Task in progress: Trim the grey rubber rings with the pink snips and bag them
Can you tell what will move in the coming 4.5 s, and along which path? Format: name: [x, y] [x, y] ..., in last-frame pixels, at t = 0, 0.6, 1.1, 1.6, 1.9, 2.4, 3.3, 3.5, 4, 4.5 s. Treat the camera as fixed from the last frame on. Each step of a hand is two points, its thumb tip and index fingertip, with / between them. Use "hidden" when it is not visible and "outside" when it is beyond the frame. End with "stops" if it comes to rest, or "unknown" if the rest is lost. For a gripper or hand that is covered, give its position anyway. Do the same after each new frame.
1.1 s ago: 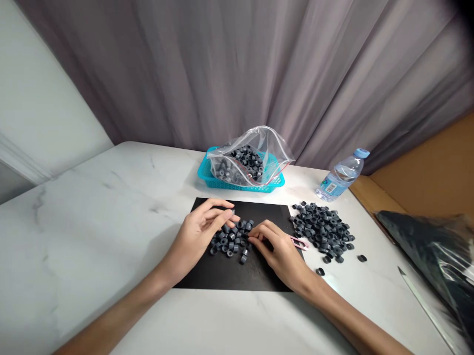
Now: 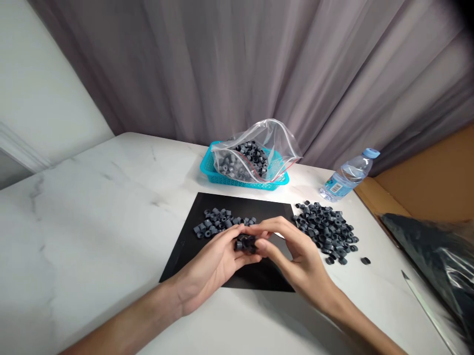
left hand: [245, 225]/[260, 232] [240, 226]/[258, 226] [242, 230]/[252, 229] [239, 236]/[255, 227] [238, 228]/[259, 227] [247, 221]/[264, 236] [243, 231]/[270, 242] [243, 231]/[266, 243] [251, 221]/[262, 248] [251, 226]/[260, 254]
right hand: [262, 242]/[251, 232] [258, 234]/[245, 226] [265, 228]/[260, 228] [270, 230]/[266, 231] [272, 233]/[267, 231] [260, 246]/[249, 237] [265, 232]/[254, 228] [268, 225]/[262, 225] [260, 241]/[253, 238] [263, 236]/[261, 240]

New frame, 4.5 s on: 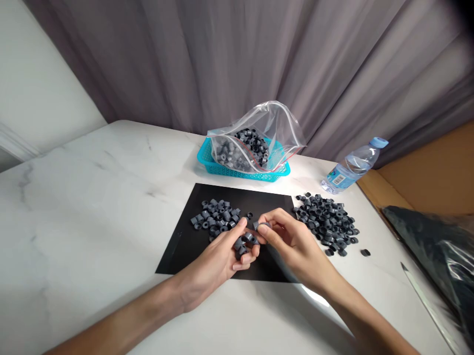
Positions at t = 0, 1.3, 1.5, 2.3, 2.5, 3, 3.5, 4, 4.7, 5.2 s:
grey rubber ring: [256, 226] [271, 228] [271, 228] [274, 229] [273, 229] [274, 237] [282, 235] [286, 228] [280, 173] hidden
grey rubber ring: hidden hidden hidden hidden [255, 228] [262, 231] [264, 234] hidden hidden [270, 252]
left hand: [249, 217]/[257, 246] [285, 148]/[280, 162] [267, 141]/[269, 141] [255, 226]/[260, 220] [258, 232]/[267, 224] [263, 233]/[269, 230] [264, 231]/[265, 238] [260, 258]/[287, 257] [265, 246]/[272, 246] [262, 242]/[267, 227]
right hand: [261, 227]/[259, 232] [277, 226]/[271, 232] [277, 227]/[270, 232] [274, 229]/[264, 225] [277, 226]/[271, 227] [271, 227]/[270, 246] [282, 221]/[281, 230] [290, 228]/[283, 219] [284, 178]/[274, 169] [301, 196]/[293, 188]

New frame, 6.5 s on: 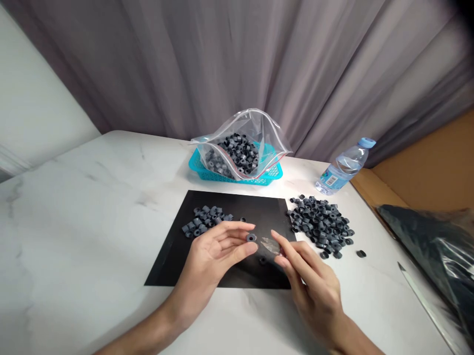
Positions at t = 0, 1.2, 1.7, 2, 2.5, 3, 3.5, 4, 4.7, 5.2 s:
pink snips: [273, 247] [274, 249] [274, 249] [277, 251] [276, 249] [277, 227] [285, 221] [285, 224] [285, 224] [285, 240]
grey rubber ring: [252, 238] [259, 245] [259, 246] [259, 245] [259, 245] [261, 197] hidden hidden hidden hidden
grey rubber ring: [262, 259] [262, 259] [262, 259] [262, 259] [262, 259] [262, 259] [262, 259] [262, 237] [262, 234] [262, 238]
left hand: [258, 243]/[252, 232] [263, 249]/[262, 236] [263, 251]/[262, 238] [263, 251]/[262, 238] [263, 250]/[263, 236] [254, 205]/[269, 190] [276, 268]/[275, 247] [262, 246]/[266, 235] [259, 240]/[264, 225] [263, 245]/[264, 234]
right hand: [284, 260]/[276, 234] [283, 258]/[282, 235] [284, 258]/[283, 237] [287, 259]/[286, 238] [286, 257]/[286, 235] [283, 232]/[279, 219] [289, 229]/[285, 215] [294, 233]/[280, 224] [294, 235]/[280, 222] [294, 250]/[292, 226]

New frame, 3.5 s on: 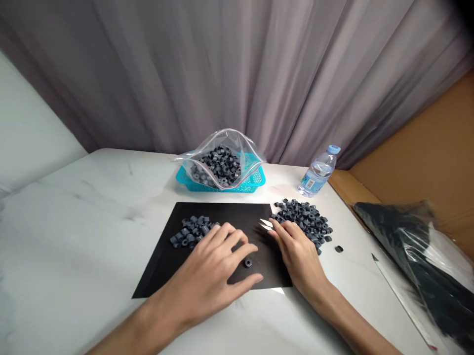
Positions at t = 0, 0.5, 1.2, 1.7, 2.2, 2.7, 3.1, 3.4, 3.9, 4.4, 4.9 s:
pink snips: [268, 226] [267, 229] [266, 229] [264, 243] [260, 247] [261, 249] [261, 250] [262, 250] stops
grey rubber ring: [247, 262] [245, 242] [243, 239] [243, 243] [247, 244] [249, 246] [249, 247] [249, 248] [251, 249] stops
left hand: [258, 270]/[258, 251] [245, 251]/[249, 240] [241, 245]/[246, 231] [244, 249]/[245, 239] [247, 251]/[249, 241] [249, 250]/[251, 244] [250, 253]/[252, 246] [252, 253]/[254, 247] [253, 256]/[255, 250] [254, 257]/[257, 254] [254, 256]/[256, 250]
right hand: [272, 234]/[269, 221] [275, 237]/[264, 229] [274, 238]/[263, 228] [274, 252]/[267, 229] [272, 255]/[267, 233] [273, 255]/[267, 237] [274, 255]/[267, 238] [276, 253]/[268, 238] [277, 253]/[268, 240] [275, 256]/[266, 241] [279, 257]/[271, 240]

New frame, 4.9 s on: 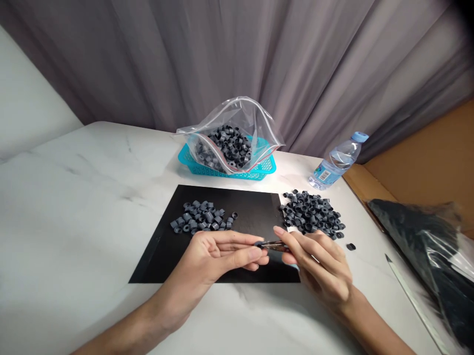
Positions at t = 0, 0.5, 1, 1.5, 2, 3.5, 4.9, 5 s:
pink snips: [276, 246] [278, 245] [288, 216] [282, 218] [280, 219] [278, 239] [282, 239] [283, 238]
grey rubber ring: [261, 246] [260, 246] [252, 195] hidden hidden hidden hidden hidden
left hand: [263, 250]/[264, 242] [263, 251]/[263, 246] [252, 198]/[254, 198] [224, 159]/[248, 146] [238, 213]/[237, 217] [263, 223]/[258, 221] [259, 238]/[254, 230] [257, 233]/[251, 226]
right hand: [289, 252]/[286, 234] [291, 250]/[289, 233] [298, 226]/[294, 206] [291, 228]/[284, 208] [290, 229]/[283, 209] [266, 239]/[267, 243] [269, 239]/[266, 236] [270, 238]/[267, 234]

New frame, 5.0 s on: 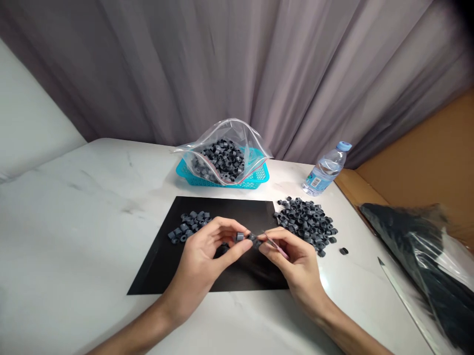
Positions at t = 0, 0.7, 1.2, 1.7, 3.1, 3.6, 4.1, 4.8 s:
pink snips: [276, 246] [277, 244] [278, 244] [270, 248] [248, 240] [262, 232] [259, 236] [265, 226]
grey rubber ring: [256, 242] [258, 241] [259, 243] [252, 243] hidden [240, 236] [236, 241] [242, 230]
grey rubber ring: [240, 237] [241, 236] [242, 239] [230, 244] hidden hidden hidden hidden
left hand: [250, 242]/[245, 235] [251, 242]/[244, 235] [254, 243]/[246, 236] [254, 245]/[256, 239] [223, 243]/[221, 251] [220, 232]/[226, 239] [221, 234]/[226, 239] [232, 186]/[240, 184]
right hand: [263, 246]/[261, 243] [261, 249]/[261, 240] [263, 249]/[263, 240] [259, 249]/[255, 244] [229, 244]/[234, 251] [244, 236]/[242, 240] [241, 241]/[239, 243] [248, 231]/[248, 236]

